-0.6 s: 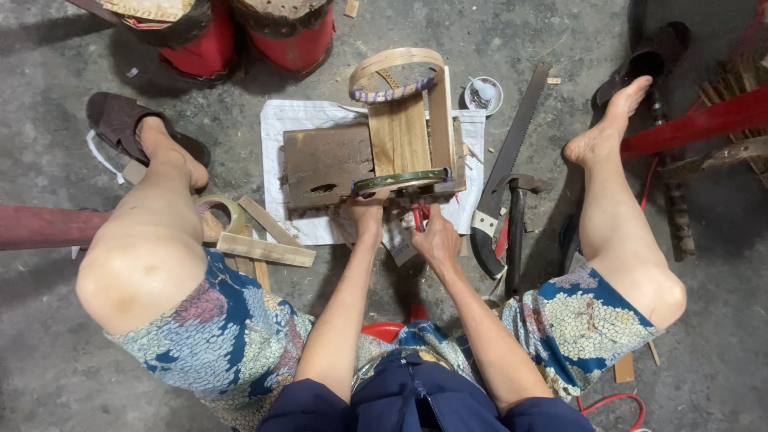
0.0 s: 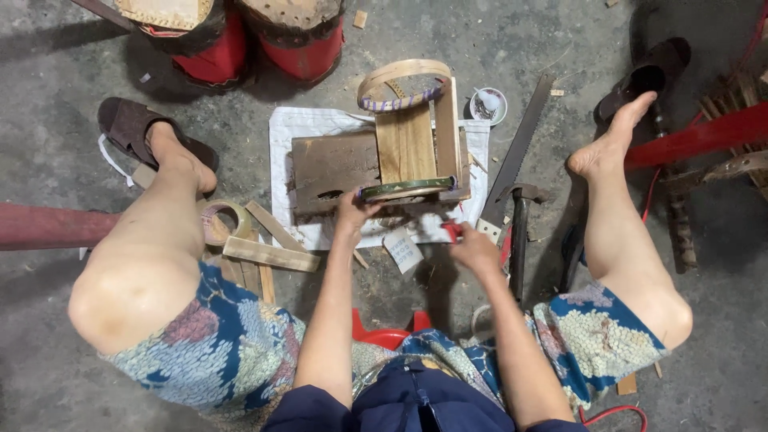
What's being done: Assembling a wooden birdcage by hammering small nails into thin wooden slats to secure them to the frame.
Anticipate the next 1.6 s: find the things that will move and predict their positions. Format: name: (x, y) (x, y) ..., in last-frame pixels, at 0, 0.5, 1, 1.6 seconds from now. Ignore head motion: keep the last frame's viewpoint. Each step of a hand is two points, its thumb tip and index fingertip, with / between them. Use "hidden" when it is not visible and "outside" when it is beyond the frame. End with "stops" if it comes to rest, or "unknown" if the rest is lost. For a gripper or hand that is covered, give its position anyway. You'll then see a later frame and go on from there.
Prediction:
wooden birdcage frame: (408, 136) (409, 144) (419, 135) (388, 147)
red-handled pliers: (451, 230) (486, 201) (487, 206) (428, 247)
left hand: (384, 209)/(373, 190) (388, 133)/(375, 133) (379, 131)/(373, 131) (342, 154)/(340, 152)
right hand: (450, 252)/(452, 240) (475, 222)/(483, 210) (473, 227)/(482, 217) (428, 267)/(444, 252)

